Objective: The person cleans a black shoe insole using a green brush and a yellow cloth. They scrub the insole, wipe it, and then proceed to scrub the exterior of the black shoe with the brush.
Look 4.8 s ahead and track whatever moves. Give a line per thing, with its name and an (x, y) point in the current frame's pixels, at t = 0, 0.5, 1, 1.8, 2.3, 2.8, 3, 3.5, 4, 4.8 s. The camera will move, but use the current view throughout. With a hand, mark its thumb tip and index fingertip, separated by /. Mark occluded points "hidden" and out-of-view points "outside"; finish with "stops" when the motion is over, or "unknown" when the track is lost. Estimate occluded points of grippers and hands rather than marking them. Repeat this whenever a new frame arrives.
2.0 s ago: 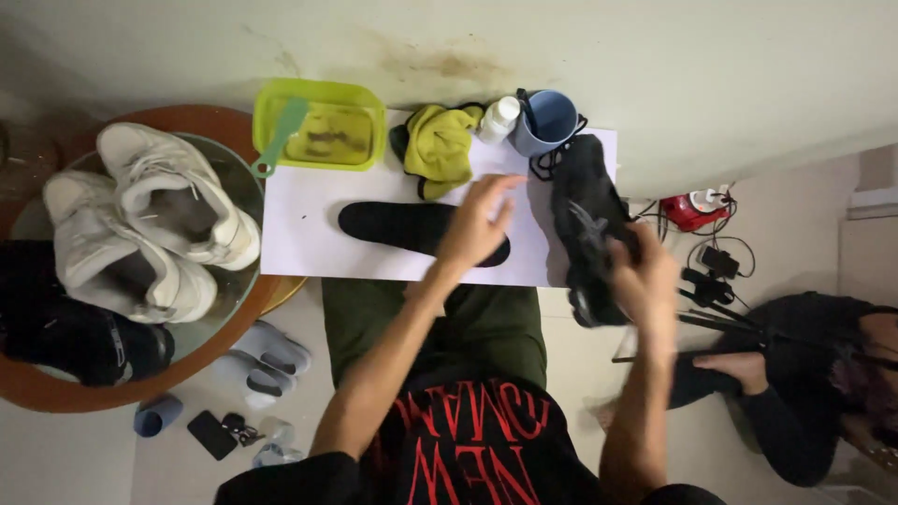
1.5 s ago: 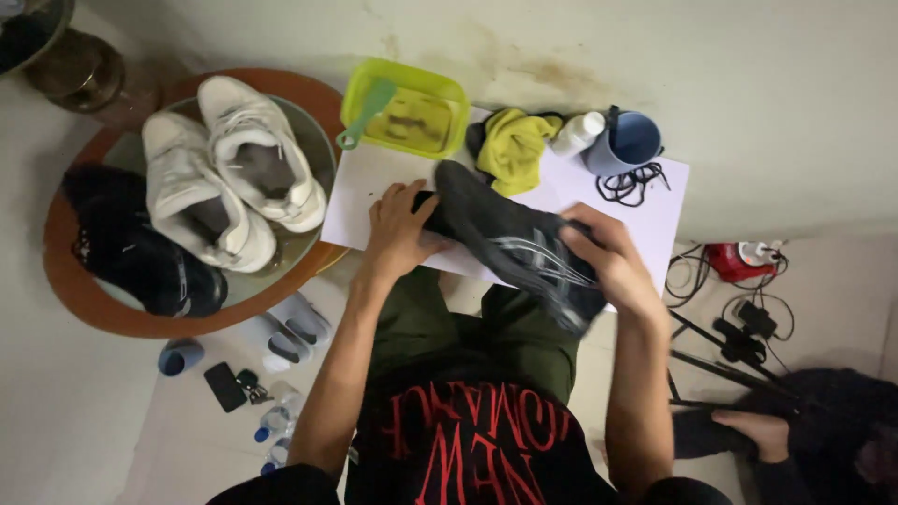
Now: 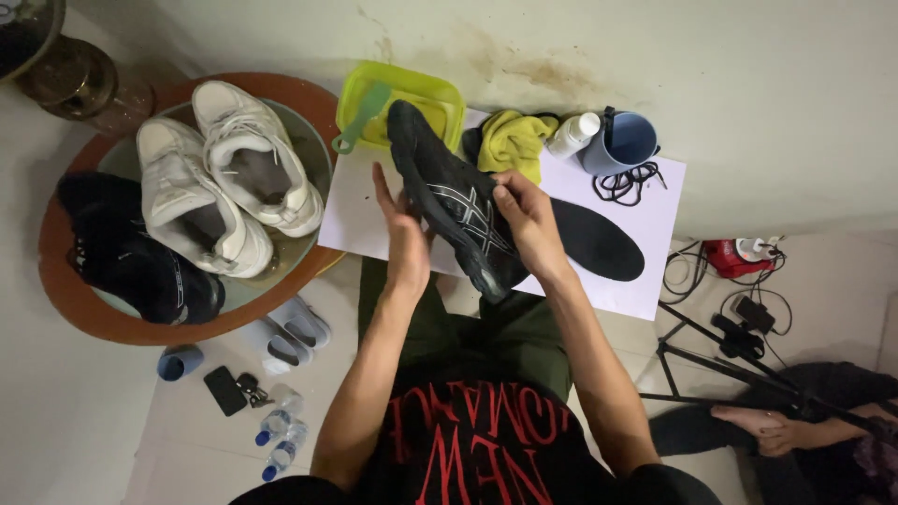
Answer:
black sneaker with white stripes: (456, 203) (461, 218) (460, 220) (467, 229) (477, 224) (493, 226) (502, 226) (504, 224) (483, 225) (476, 224)
black insole: (578, 234) (567, 224) (587, 219) (578, 214) (610, 259) (620, 237) stops
green scrub brush: (363, 114) (363, 114) (363, 114) (363, 114) (363, 114) (363, 114) (363, 114) (363, 114) (363, 114) (423, 118)
left hand: (393, 215)/(373, 166) (452, 196)/(394, 168) (455, 200)/(400, 170) (462, 209)/(399, 195) (473, 201)/(411, 187) (488, 200)/(430, 186) (501, 199)/(442, 185) (505, 199)/(445, 187) (383, 200)/(379, 202) (422, 130)/(413, 124)
right hand: (498, 190)/(484, 194) (538, 248)/(564, 185) (578, 247)/(583, 193) (553, 224)/(575, 192) (591, 249)/(623, 230) (610, 218)/(648, 212) (618, 216)/(645, 210) (573, 219)/(567, 218) (494, 197)/(512, 187) (499, 189)/(501, 188)

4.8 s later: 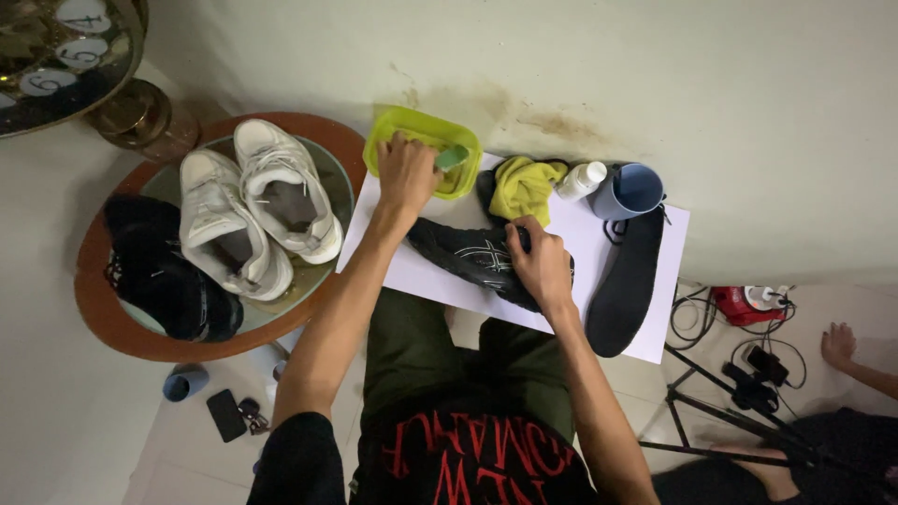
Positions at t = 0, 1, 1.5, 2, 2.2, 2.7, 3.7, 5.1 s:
black sneaker with white stripes: (485, 260) (464, 258) (465, 256) (463, 256) (469, 255) (468, 253) (484, 260) (498, 265)
green scrub brush: (441, 160) (396, 257) (399, 257) (380, 253) (471, 286) (464, 278) (420, 250) (484, 286)
left hand: (439, 171)/(431, 165) (369, 245)/(389, 246) (378, 245)/(373, 238) (351, 235)/(354, 234) (456, 259)/(465, 257) (449, 255)/(455, 246) (390, 236)/(388, 219) (466, 254)/(479, 246)
right hand: (509, 228)/(511, 227) (480, 223)/(494, 226) (479, 220)/(493, 226) (479, 218)/(495, 226) (479, 218)/(493, 226) (479, 215)/(494, 221) (506, 220)/(518, 225) (510, 225)/(522, 239)

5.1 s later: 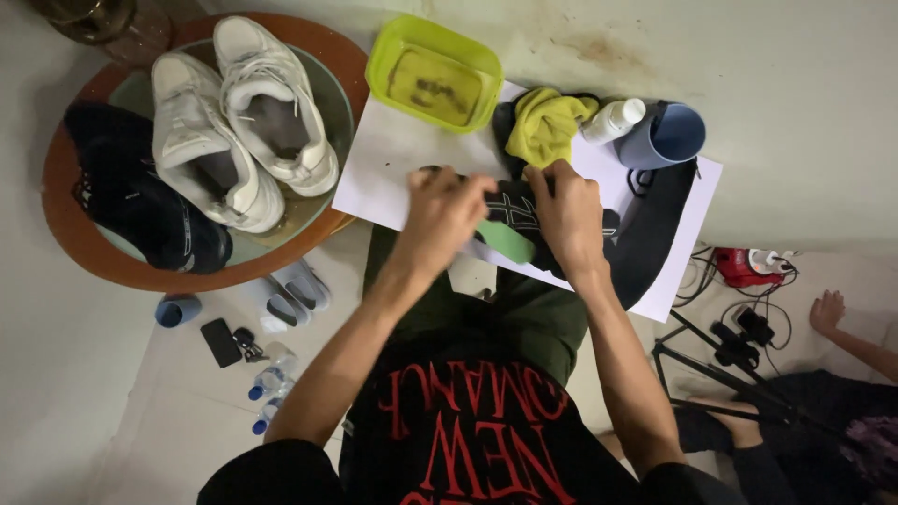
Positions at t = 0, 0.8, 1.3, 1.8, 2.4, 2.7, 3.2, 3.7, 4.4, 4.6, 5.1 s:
black sneaker with white stripes: (512, 213) (486, 189) (484, 188) (481, 191) (481, 187) (482, 189) (484, 193) stops
green scrub brush: (497, 237) (491, 234) (479, 213) (454, 205) (501, 243) (494, 241) (457, 209) (487, 232) (457, 207) (500, 237) (447, 61)
left hand: (479, 200)/(495, 191) (473, 206)/(477, 196) (450, 189)/(456, 183) (416, 174)/(428, 175) (483, 206)/(490, 205) (469, 200)/(480, 209) (423, 175)/(433, 180) (466, 195)/(472, 201) (431, 168)/(438, 167) (484, 199)/(492, 203) (436, 47)/(424, 24)
right hand: (530, 169)/(541, 186) (521, 158)/(521, 169) (529, 182)/(545, 208) (516, 180)/(535, 208) (511, 182)/(528, 205) (514, 180)/(531, 201) (526, 185)/(532, 210) (527, 188)/(535, 212) (523, 191)/(532, 217) (517, 186)/(533, 211) (531, 188)/(551, 218)

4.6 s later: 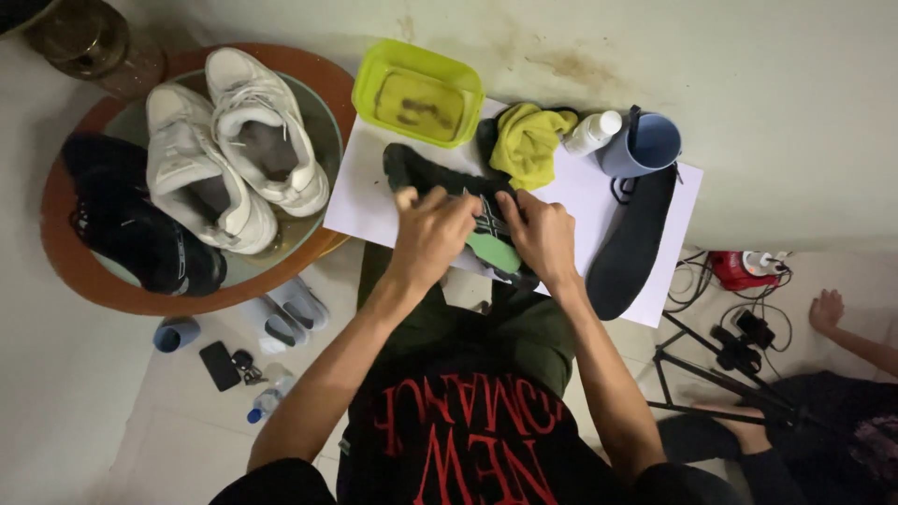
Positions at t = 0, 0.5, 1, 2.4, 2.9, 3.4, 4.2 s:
black sneaker with white stripes: (470, 203) (469, 208) (469, 206) (454, 194) (457, 203) stops
green scrub brush: (485, 247) (429, 79) (432, 92) (483, 236) (501, 264) (514, 260) (489, 236)
left hand: (468, 210)/(476, 214) (418, 67)/(406, 45) (421, 84)/(406, 47) (462, 229)/(456, 230) (485, 256)/(480, 257) (496, 255)/(493, 256) (469, 229)/(459, 234)
right hand: (502, 197)/(518, 221) (515, 198)/(536, 227) (515, 197)/(536, 225) (488, 186)/(504, 210) (486, 192)/(507, 212) (482, 190)/(504, 208) (482, 181)/(501, 202)

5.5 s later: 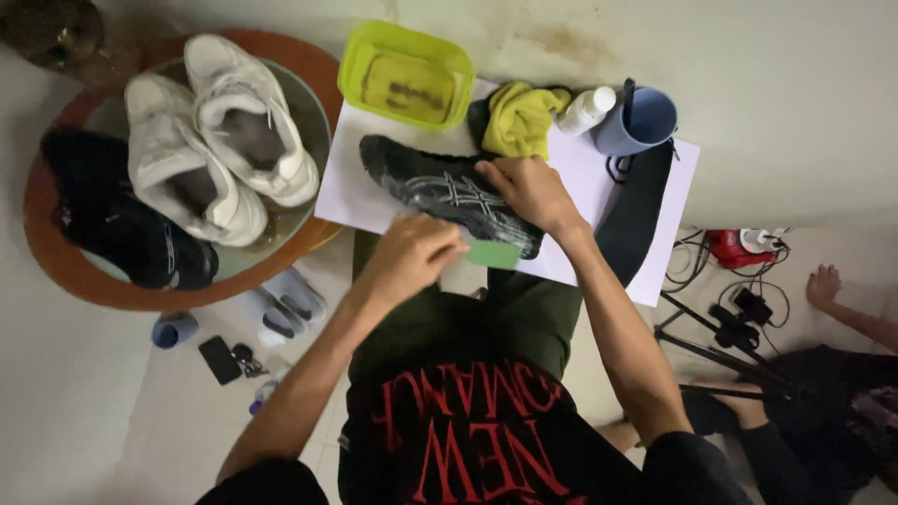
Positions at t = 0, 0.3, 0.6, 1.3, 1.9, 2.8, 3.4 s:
black sneaker with white stripes: (453, 196) (455, 194) (453, 195) (458, 197) (491, 203) (498, 203) (487, 198)
green scrub brush: (484, 252) (482, 245) (479, 242) (436, 215) (414, 168) (443, 200) (440, 183)
left hand: (467, 250)/(455, 255) (464, 245)/(457, 252) (458, 247)/(457, 249) (415, 198)/(407, 201) (395, 147)/(385, 154) (426, 168)/(413, 177) (408, 157)/(406, 165)
right hand: (479, 168)/(500, 190) (484, 169)/(500, 191) (486, 174)/(500, 193) (490, 182)/(508, 197) (523, 172)/(545, 195) (522, 171)/(538, 193) (506, 156)/(545, 184)

